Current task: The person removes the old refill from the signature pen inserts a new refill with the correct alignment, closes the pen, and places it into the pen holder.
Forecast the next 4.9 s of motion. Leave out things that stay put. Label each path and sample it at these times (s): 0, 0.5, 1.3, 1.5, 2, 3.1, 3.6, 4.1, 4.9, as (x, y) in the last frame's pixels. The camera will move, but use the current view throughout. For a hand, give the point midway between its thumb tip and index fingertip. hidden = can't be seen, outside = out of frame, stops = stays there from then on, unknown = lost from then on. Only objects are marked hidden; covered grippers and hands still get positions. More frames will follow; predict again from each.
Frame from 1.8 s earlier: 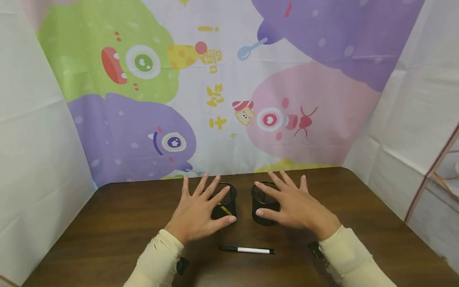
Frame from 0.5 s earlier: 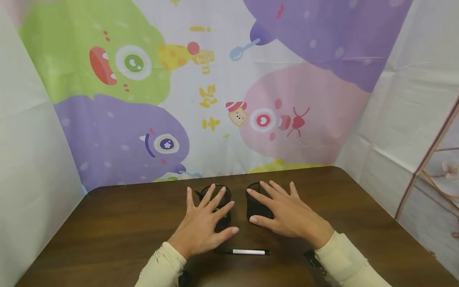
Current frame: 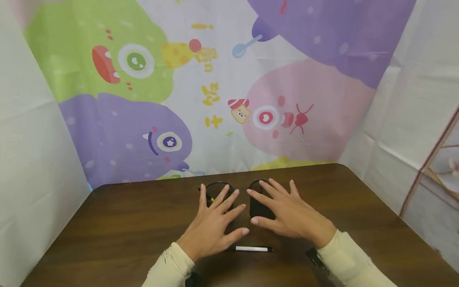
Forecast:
left hand: (243, 213) (243, 215) (239, 215) (238, 217) (243, 222) (243, 225) (240, 230) (239, 232) (235, 231)

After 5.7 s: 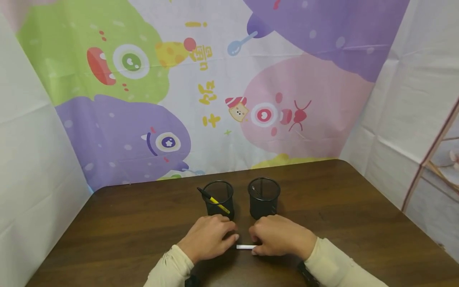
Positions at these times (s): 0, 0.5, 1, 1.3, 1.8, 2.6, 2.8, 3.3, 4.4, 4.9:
white pen with black cap: (247, 247) (247, 247) (247, 245) (248, 244) (248, 242) (246, 232) (246, 230) (244, 223) (242, 220) (242, 218)
left hand: (234, 230) (234, 230) (233, 231) (233, 230) (232, 226) (230, 224) (230, 222) (230, 219) (230, 217) (234, 216)
right hand: (252, 243) (252, 243) (252, 241) (253, 240) (254, 238) (252, 231) (253, 229) (249, 221) (244, 219) (240, 217)

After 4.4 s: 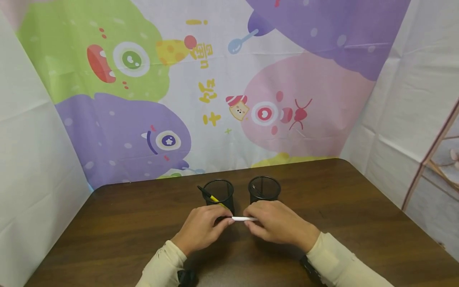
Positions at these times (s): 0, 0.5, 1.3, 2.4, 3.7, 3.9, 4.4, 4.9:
left hand: (231, 216) (235, 214) (230, 209) (228, 209) stops

